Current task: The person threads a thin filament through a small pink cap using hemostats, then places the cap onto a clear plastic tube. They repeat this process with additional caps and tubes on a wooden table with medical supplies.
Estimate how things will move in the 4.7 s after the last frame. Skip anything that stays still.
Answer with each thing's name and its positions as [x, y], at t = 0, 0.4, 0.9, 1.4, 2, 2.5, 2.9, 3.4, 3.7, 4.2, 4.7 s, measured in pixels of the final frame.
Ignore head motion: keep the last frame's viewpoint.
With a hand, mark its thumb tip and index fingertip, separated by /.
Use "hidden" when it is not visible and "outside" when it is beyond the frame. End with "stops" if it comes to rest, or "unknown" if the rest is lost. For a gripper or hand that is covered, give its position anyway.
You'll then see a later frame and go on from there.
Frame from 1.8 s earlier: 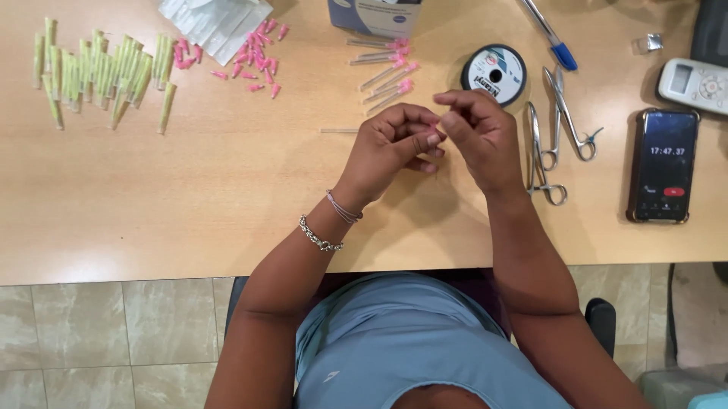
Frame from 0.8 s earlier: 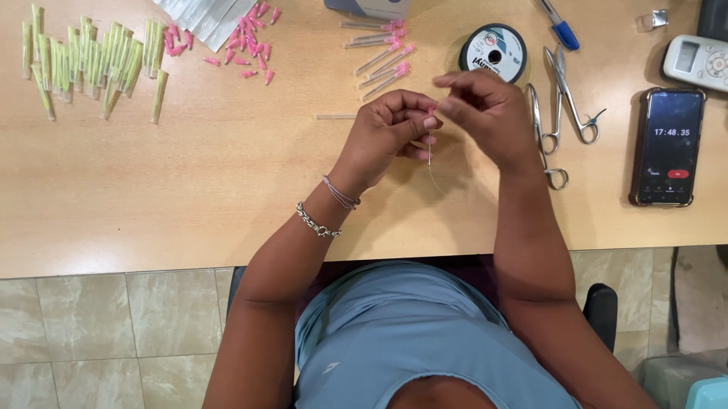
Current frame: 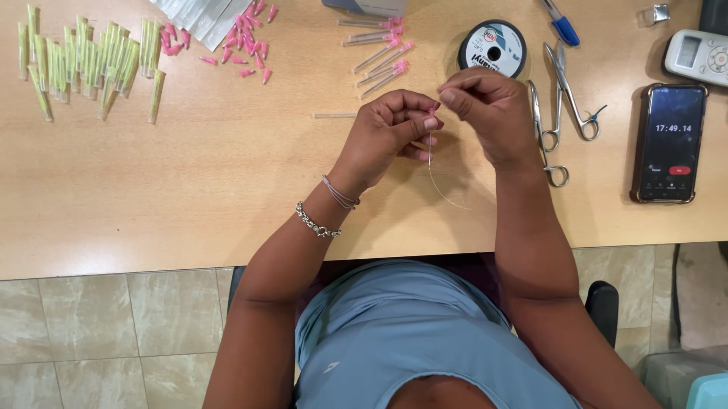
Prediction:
curved steel hemostat: [541, 139] [541, 139] [541, 139] [541, 139] [541, 139] [541, 139] [541, 139] [534, 148] [529, 146] [442, 170] [396, 105]
thin steel needle: [430, 148] [431, 149] [429, 150] [430, 151] [430, 151] [358, 102] [297, 61] [430, 92] [427, 85] [419, 70] [403, 55]
small pink needle cap: [431, 112] [433, 113] [432, 113] [433, 114] [432, 114] [420, 105] [410, 97] [396, 88] [395, 85] [386, 76] [371, 66]
thin translucent filament: [442, 194] [436, 185] [438, 105] [438, 106] [440, 102] hidden hidden hidden hidden hidden hidden
left hand: [434, 121]/[434, 110] [435, 123]/[436, 111] [434, 122]/[435, 111] [435, 123]/[436, 111] [436, 123]/[435, 112] [334, 64]/[326, 50] [269, 43]/[263, 33] [395, 90]/[387, 83] [392, 89]/[383, 80] [382, 79]/[374, 73] [368, 68]/[360, 66]
right hand: [441, 94]/[443, 92] [439, 98]/[439, 91] [445, 95]/[447, 87] [440, 98]/[444, 96] [445, 94]/[449, 94] [422, 141]/[437, 66] [502, 173]/[517, 149] [526, 191]/[558, 166] [523, 189]/[547, 171] [407, 224]/[419, 185] [369, 156]/[390, 141]

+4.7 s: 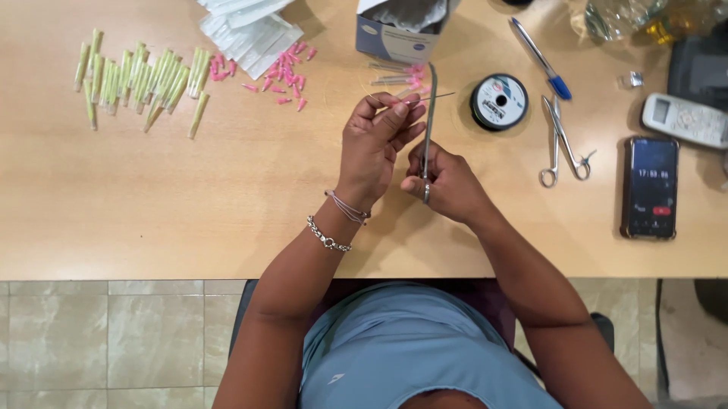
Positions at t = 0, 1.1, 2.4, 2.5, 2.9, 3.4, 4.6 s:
thin translucent filament: hidden [333, 92] [364, 88] [364, 88] hidden hidden [332, 99]
left hand: [403, 105]/[395, 103] [408, 102]/[409, 102] stops
right hand: [397, 181]/[414, 169] [410, 181]/[424, 175] [400, 181]/[420, 187] stops

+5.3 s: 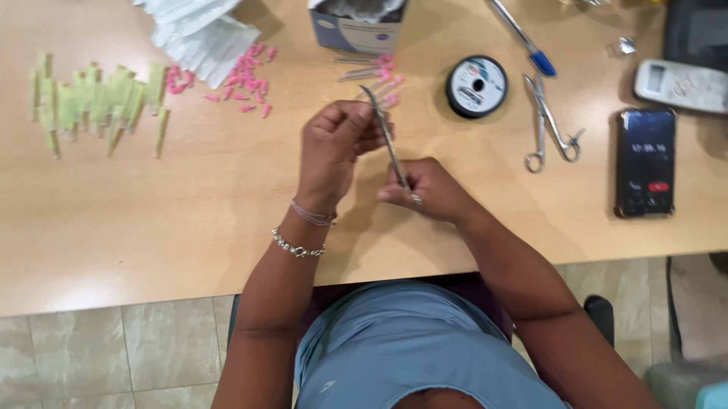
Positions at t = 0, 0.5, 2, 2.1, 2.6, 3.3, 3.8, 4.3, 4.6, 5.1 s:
curved steel hemostat: [389, 144] [394, 150] [423, 177] stops
thin steel needle: [388, 99] [393, 102] [434, 137] [431, 132] [506, 100] [618, 53] hidden hidden hidden [398, 121]
small pink needle cap: [371, 108] [372, 112] [410, 127] [411, 127] [313, 107] [175, 78] hidden hidden hidden hidden
thin translucent filament: [306, 104] [320, 101] [295, 116] [293, 106] hidden hidden hidden hidden hidden hidden
left hand: [366, 106]/[371, 109] [369, 109]/[374, 109] [398, 123]/[411, 125] [403, 127]/[414, 128] [353, 97]/[362, 97] [183, 83]/[173, 68] [286, 75]/[265, 62] [396, 127]/[393, 131] [380, 125]/[380, 136] [396, 132]/[394, 122]
right hand: [378, 193]/[393, 196] [382, 202]/[399, 203] [415, 145]/[420, 121] [417, 136]/[421, 115] [545, 60]/[544, 72] [576, 37]/[583, 45] [427, 91]/[428, 93] [404, 113]/[411, 121] [399, 115]/[409, 124] [414, 117]/[418, 111]

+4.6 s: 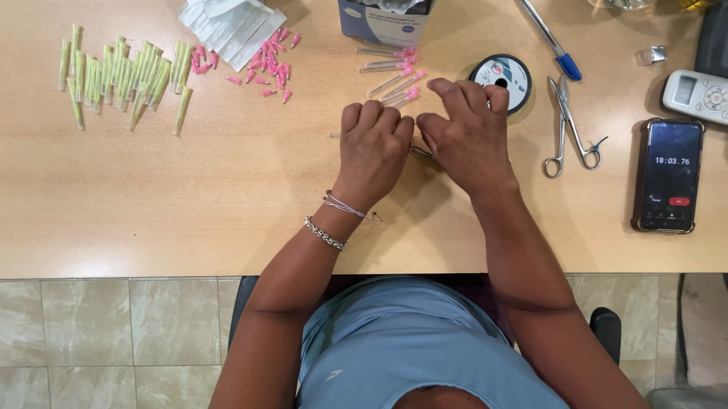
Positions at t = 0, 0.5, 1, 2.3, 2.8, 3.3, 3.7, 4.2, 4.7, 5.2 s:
curved steel hemostat: [430, 157] [430, 157] [430, 157] [430, 157] [455, 184] [582, 180] [444, 181] [438, 167] [445, 167] [447, 173]
thin steel needle: hidden [418, 117] [425, 138] [422, 133] [420, 130] [408, 107] [422, 116] [437, 136] [444, 140] [443, 145]
left hand: [400, 120]/[399, 131] [416, 127]/[415, 117] [427, 140]/[428, 132] [422, 137]/[422, 127] [420, 132]/[424, 121] [406, 120]/[409, 109] [426, 122]/[426, 111] [433, 145]/[434, 131] [430, 149]/[436, 135] [433, 152]/[442, 143]
right hand: [420, 111]/[429, 120] [435, 113]/[440, 108] [441, 103]/[431, 106] [444, 133]/[451, 111] [486, 216]/[492, 176] [532, 205]/[588, 202] [465, 250]/[421, 220] [475, 246]/[419, 208] [481, 248]/[427, 213] [472, 253]/[427, 220]

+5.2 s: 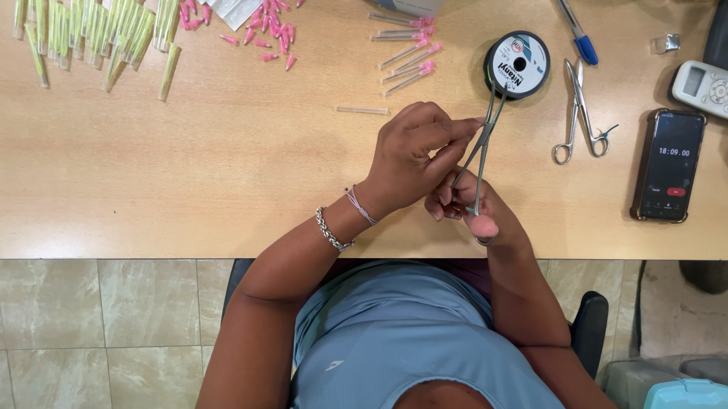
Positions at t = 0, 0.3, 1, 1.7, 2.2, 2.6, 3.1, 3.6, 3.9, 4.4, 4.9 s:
curved steel hemostat: [481, 155] [480, 156] [481, 160] [585, 127] [598, 57] [594, 62] [517, 113] [450, 109] stops
thin steel needle: [481, 124] [480, 125] [467, 108] [444, 81] [460, 107] [461, 113] [422, 72] [432, 77] [444, 85] [445, 90] [441, 84]
left hand: [468, 132]/[480, 122] [469, 132]/[479, 125] [459, 117]/[465, 103] [440, 95]/[444, 84] [455, 116]/[459, 107] [458, 122]/[461, 114] [419, 86]/[419, 71] [429, 90]/[429, 73] [434, 96]/[440, 83] [432, 101]/[440, 86] [427, 97]/[437, 79]
right hand: [497, 240]/[443, 203] [492, 233]/[445, 205] [459, 224]/[441, 189] [464, 157]/[500, 156] [482, 88]/[522, 88] [480, 96]/[522, 91] [488, 184]/[480, 150] [471, 178]/[426, 163] [488, 174]/[424, 167] [483, 185]/[425, 171] [474, 173]/[434, 169]

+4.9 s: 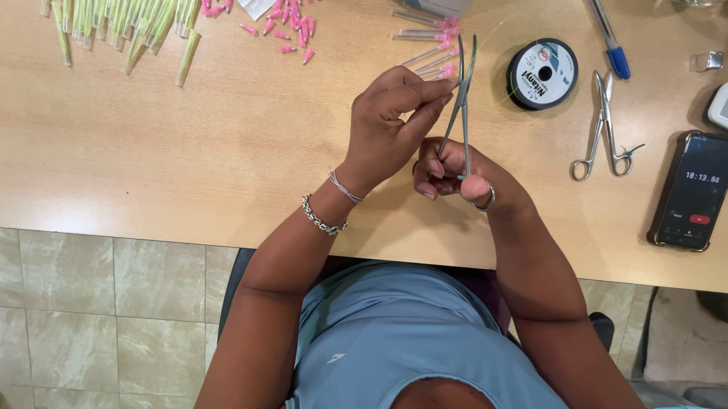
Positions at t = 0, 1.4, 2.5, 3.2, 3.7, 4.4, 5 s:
curved steel hemostat: [462, 114] [606, 102] [604, 91] [596, 84] [605, 84] [602, 86] [590, 111]
thin steel needle: [455, 86] [475, 115] [474, 128] [467, 134] [469, 138] [471, 137] [451, 99]
thin translucent filament: hidden hidden [474, 86] [484, 115] [488, 114] [498, 76] [493, 31]
left hand: [440, 98]/[451, 81] [466, 121]/[474, 115] [470, 134]/[480, 127] [469, 133]/[476, 129] [471, 136]/[480, 133] [470, 138]/[479, 136] [445, 90]/[452, 77]
right hand: [480, 183]/[441, 173] [495, 96]/[538, 110] [499, 102]/[537, 103] [487, 107]/[524, 105] [498, 104]/[535, 101] [493, 107]/[530, 105] [460, 127]/[506, 119]

